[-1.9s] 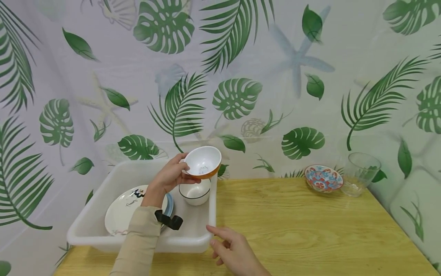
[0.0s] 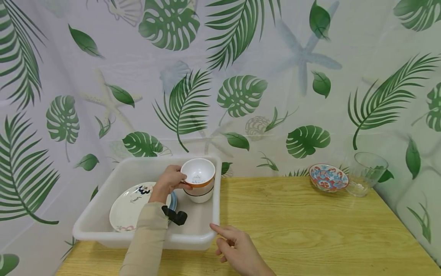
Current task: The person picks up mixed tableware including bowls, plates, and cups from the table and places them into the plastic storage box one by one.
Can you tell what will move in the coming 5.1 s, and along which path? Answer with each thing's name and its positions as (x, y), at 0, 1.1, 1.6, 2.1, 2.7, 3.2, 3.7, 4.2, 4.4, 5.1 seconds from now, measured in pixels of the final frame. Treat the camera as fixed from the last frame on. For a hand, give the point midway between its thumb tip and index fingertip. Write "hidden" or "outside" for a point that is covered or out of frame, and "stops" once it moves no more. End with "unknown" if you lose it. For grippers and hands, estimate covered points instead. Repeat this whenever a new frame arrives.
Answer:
white bowl with orange outside: (198, 173) (197, 181) stops
left hand: (197, 171) (194, 176) (194, 176) (193, 177) (194, 179) (194, 178) (191, 162) (193, 160) (198, 164) (208, 190)

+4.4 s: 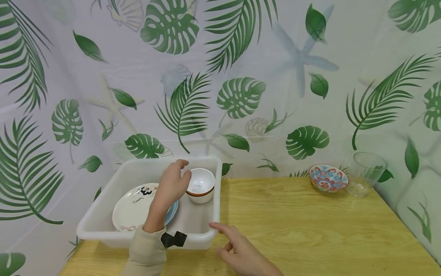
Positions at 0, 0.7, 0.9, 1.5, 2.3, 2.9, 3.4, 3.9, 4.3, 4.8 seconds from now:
left hand: (198, 164) (208, 190) (212, 195) (214, 199) (213, 200) stops
right hand: (220, 228) (219, 229) (220, 230) (221, 231) (221, 231) (220, 231) (224, 227) (259, 207) (290, 192) (322, 176)

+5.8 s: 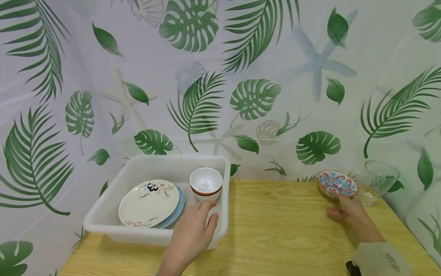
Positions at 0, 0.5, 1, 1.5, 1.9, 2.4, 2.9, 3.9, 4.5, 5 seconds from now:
red and blue patterned bowl: (338, 185) (338, 184) (337, 185) (335, 186) (335, 187) (331, 191) (323, 194) (308, 190) (301, 192) (294, 196)
right hand: (335, 186) (339, 186) (338, 188) (338, 189) (339, 187) (337, 191) (330, 194) (319, 190) (314, 190) (309, 192)

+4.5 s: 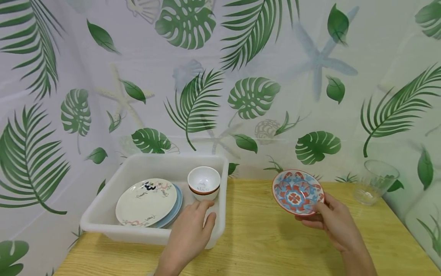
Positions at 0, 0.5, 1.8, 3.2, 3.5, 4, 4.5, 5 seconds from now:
red and blue patterned bowl: (298, 193) (291, 198) (276, 215) (260, 229) (257, 229) (247, 224) (236, 218) (216, 196)
left hand: (222, 202) (224, 201) (236, 198) (246, 206) (244, 205) (234, 202) (227, 196) (213, 178)
right hand: (312, 191) (307, 193) (294, 201) (280, 210) (277, 211) (268, 205) (258, 206) (246, 212)

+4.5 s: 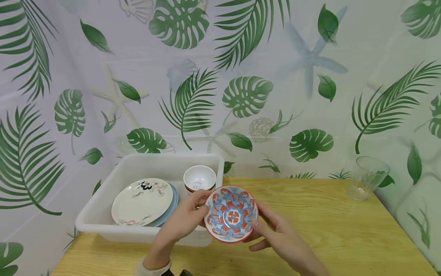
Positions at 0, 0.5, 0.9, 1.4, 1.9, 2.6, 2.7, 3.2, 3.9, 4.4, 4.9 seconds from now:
red and blue patterned bowl: (231, 215) (213, 195) (202, 178) stops
left hand: (222, 194) (209, 177) (200, 169) (196, 172) (197, 173) (196, 173) (196, 173) (194, 172) (195, 174) (193, 173) (192, 171)
right hand: (253, 203) (241, 209) (232, 220) (225, 219) (223, 216) stops

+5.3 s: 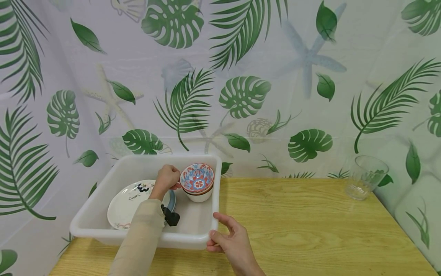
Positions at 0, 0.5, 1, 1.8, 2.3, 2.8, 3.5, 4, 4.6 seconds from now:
left hand: (190, 172) (189, 172) (188, 165) (193, 155) (200, 155) (207, 161) (217, 186) (218, 190) (219, 191)
right hand: (219, 215) (219, 215) (219, 215) (219, 215) (220, 214) (225, 212) (237, 208) (242, 208) (248, 205)

